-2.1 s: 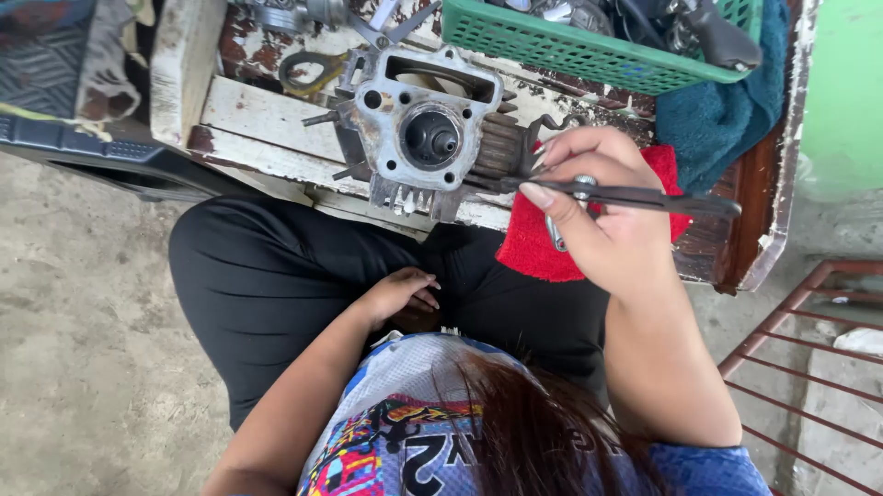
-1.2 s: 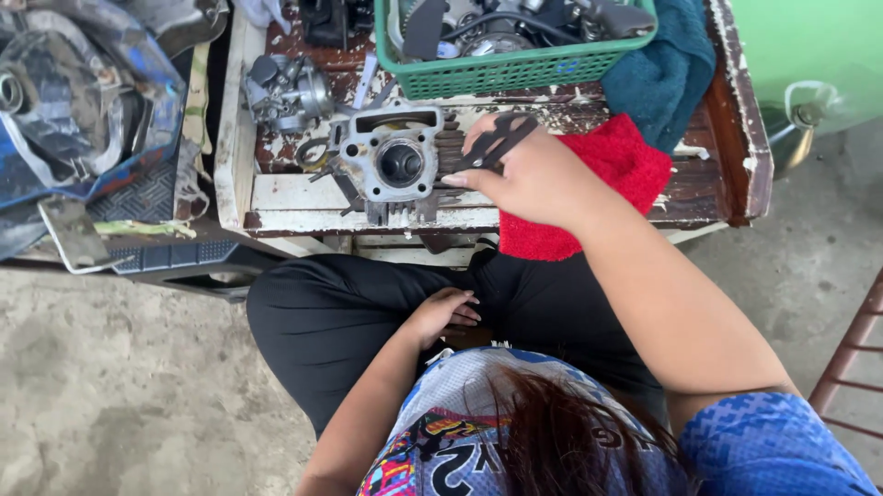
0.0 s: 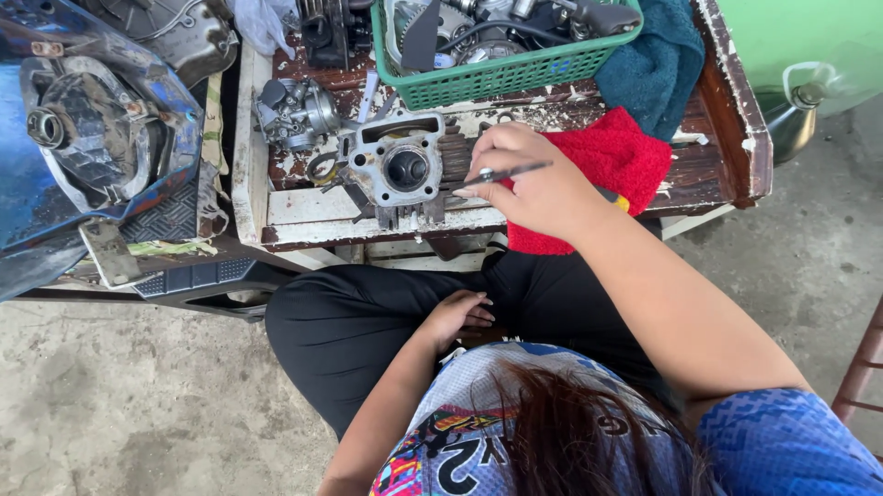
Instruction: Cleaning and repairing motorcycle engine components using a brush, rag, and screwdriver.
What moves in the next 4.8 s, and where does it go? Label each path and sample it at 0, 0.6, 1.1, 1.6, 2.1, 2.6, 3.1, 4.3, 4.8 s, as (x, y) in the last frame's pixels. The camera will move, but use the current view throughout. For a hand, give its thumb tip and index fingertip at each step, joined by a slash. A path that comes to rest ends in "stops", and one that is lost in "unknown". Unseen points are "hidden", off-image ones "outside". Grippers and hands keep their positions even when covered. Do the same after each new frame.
black utility knife: (499, 175) (504, 154) (509, 161) (513, 143) (518, 146) (507, 122) (499, 122) (497, 146) (513, 179)
right hand: (463, 188)/(481, 189) (466, 185)/(483, 174) (468, 185)/(482, 182) (468, 178)/(479, 170) (467, 178)/(480, 168) (468, 169)/(475, 147) (466, 170)/(474, 154) (461, 180)/(477, 159) (468, 191)/(484, 190)

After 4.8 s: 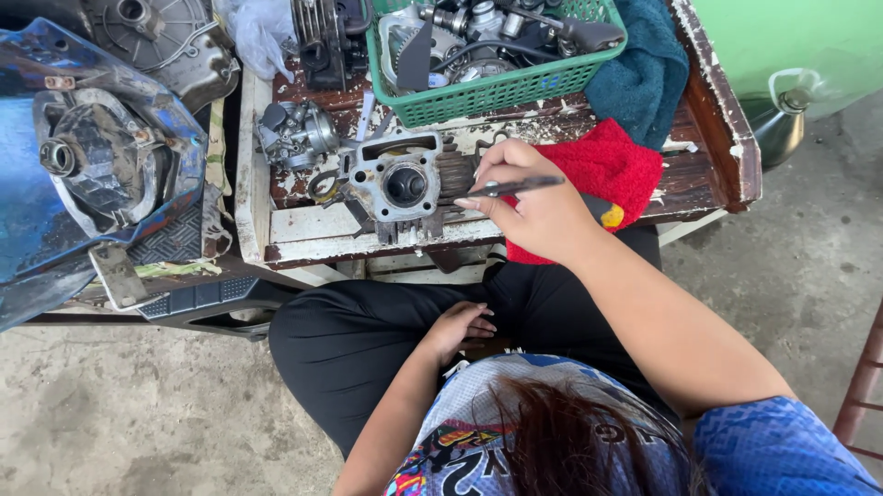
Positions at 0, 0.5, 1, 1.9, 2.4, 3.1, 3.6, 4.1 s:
black utility knife: (508, 187) (501, 214) (516, 193) (516, 204) (520, 190) (521, 178) (507, 192) (491, 132)
right hand: (464, 200)/(480, 199) (465, 206)/(475, 204) (472, 199)/(479, 196) (468, 198)/(475, 199) (471, 197)/(480, 194) (471, 188)/(480, 189) (467, 192)/(479, 191) (458, 174)/(474, 167)

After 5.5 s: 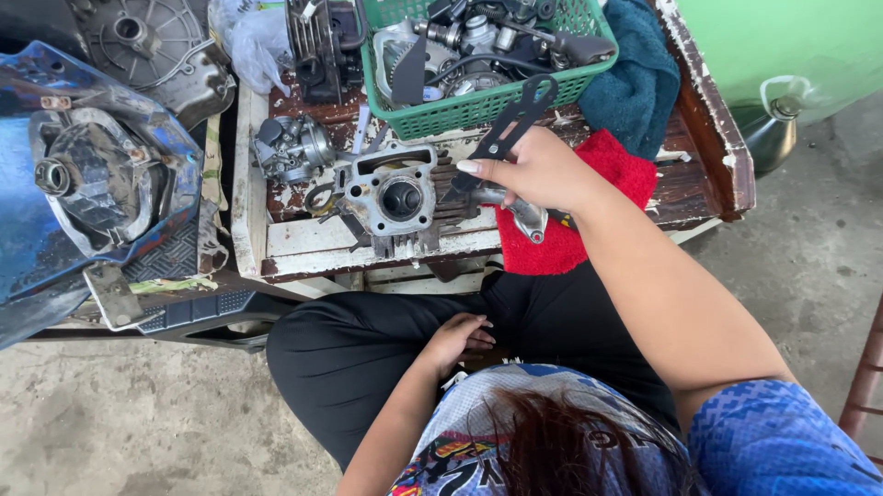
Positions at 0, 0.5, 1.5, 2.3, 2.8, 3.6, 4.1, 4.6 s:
black utility knife: (504, 132) (496, 149) (521, 238) (517, 236) (521, 222) (520, 210) (516, 210) (495, 194)
right hand: (470, 165)/(481, 163) (462, 181)/(474, 174) (479, 223)/(478, 211) (489, 217)/(480, 207) (484, 207)/(486, 200) (475, 197)/(480, 195) (472, 212)/(480, 207) (462, 211)/(475, 208)

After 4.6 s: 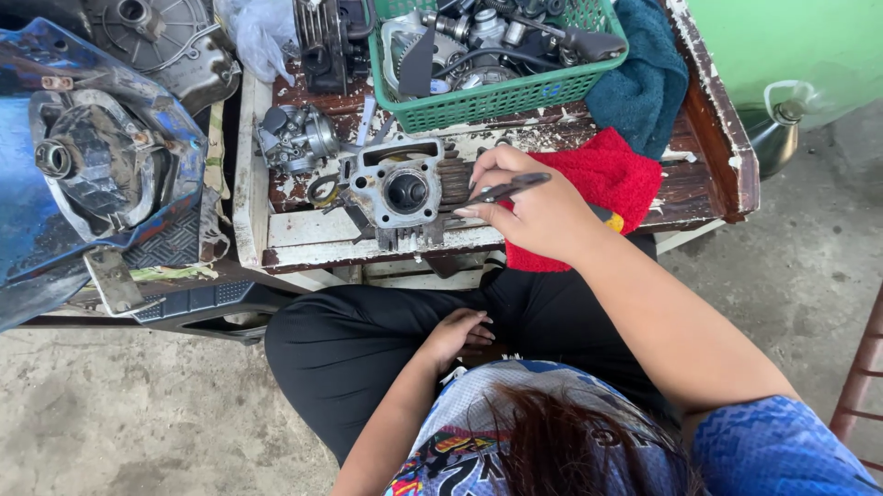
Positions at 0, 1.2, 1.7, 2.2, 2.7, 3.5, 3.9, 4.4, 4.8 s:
black utility knife: (499, 192) (518, 181) (508, 160) (499, 155) (504, 129) (565, 113) (493, 129) (496, 153) (504, 165)
right hand: (466, 208)/(479, 204) (470, 199)/(484, 199) (458, 184)/(472, 162) (457, 186)/(466, 167) (460, 154)/(472, 142) (516, 110)/(512, 118) (442, 140)/(437, 121) (446, 154)/(447, 152) (498, 132)/(468, 173)

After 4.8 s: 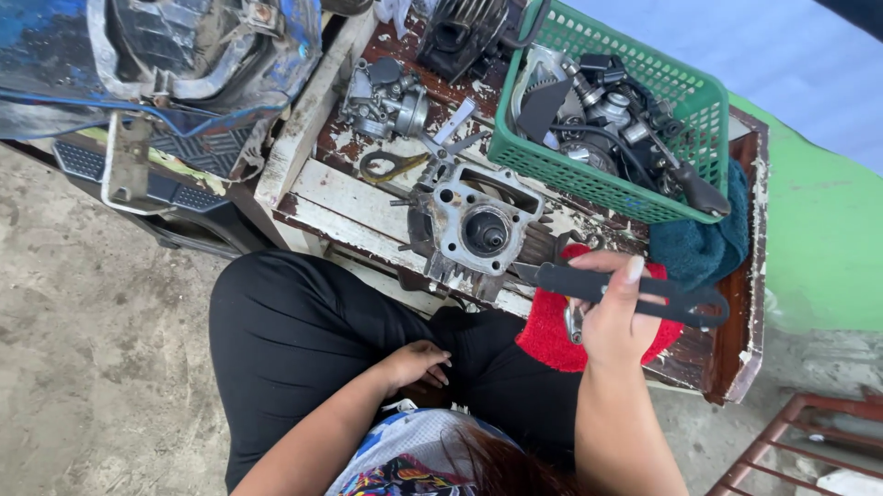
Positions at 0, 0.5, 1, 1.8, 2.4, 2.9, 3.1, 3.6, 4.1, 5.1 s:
black utility knife: (621, 291) (592, 329) (568, 347) (638, 343) (749, 326) (662, 320) (661, 318) (664, 315) (662, 316) (652, 318)
metal cylinder head with intake pipe: (481, 227) (481, 227) (481, 227) (481, 227) (500, 226) (485, 214) (492, 207) (501, 220) (464, 204) (472, 184)
left hand: (447, 354)/(445, 362) (443, 352)/(443, 362) (443, 351)/(441, 359) (361, 286)/(359, 263) (611, 343)/(600, 294) (601, 275)/(610, 292) (597, 295)/(591, 313) (552, 342)/(535, 355) (465, 337)/(440, 342) (405, 304)/(374, 302)
right hand: (642, 266)/(572, 270) (545, 307)/(545, 295) (524, 328)/(529, 316) (591, 317)/(633, 314) (757, 321)/(755, 305) (640, 298)/(656, 300) (643, 294)/(659, 297) (641, 301)/(663, 300) (644, 292)/(656, 301) (636, 291)/(644, 301)

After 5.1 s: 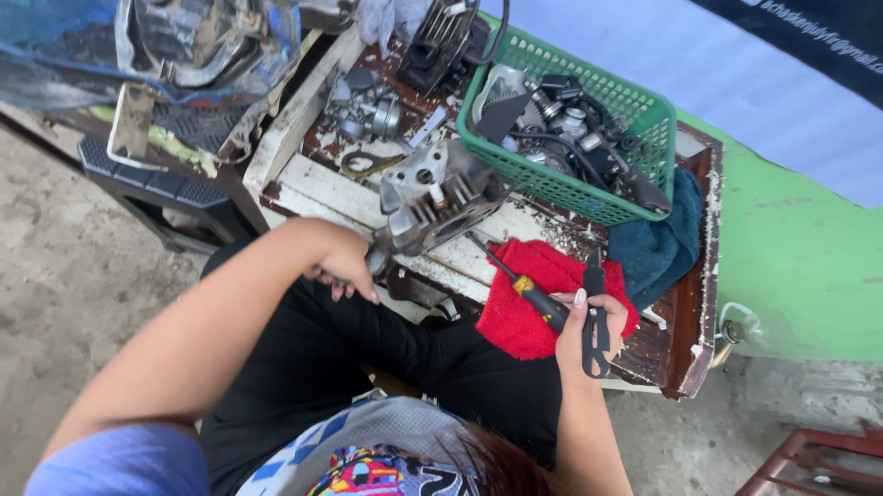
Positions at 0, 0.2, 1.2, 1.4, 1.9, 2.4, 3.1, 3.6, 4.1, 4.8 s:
black utility knife: (595, 314) (591, 316) (588, 317) (590, 313) (586, 325) (591, 319) (592, 321) (593, 324) (593, 325) (608, 332)
metal cylinder head with intake pipe: (439, 196) (437, 198) (433, 214) (431, 218) (429, 233) (425, 244) (420, 260) stops
left hand: (371, 298)/(344, 296) (354, 286)/(329, 277) (329, 226)/(320, 218) (322, 216)/(329, 223) (319, 241)/(311, 241) (313, 238)/(318, 207) (373, 356)/(389, 344) (426, 364)/(438, 335) (312, 273)/(309, 258) (427, 386)/(427, 386)
right hand: (580, 289)/(588, 299) (575, 291)/(583, 301) (569, 291)/(579, 301) (574, 289)/(581, 301) (574, 308)/(585, 313) (580, 301)/(592, 310) (578, 307)/(592, 316) (580, 312)/(593, 319) (582, 310)/(595, 321) (593, 309)/(614, 307)

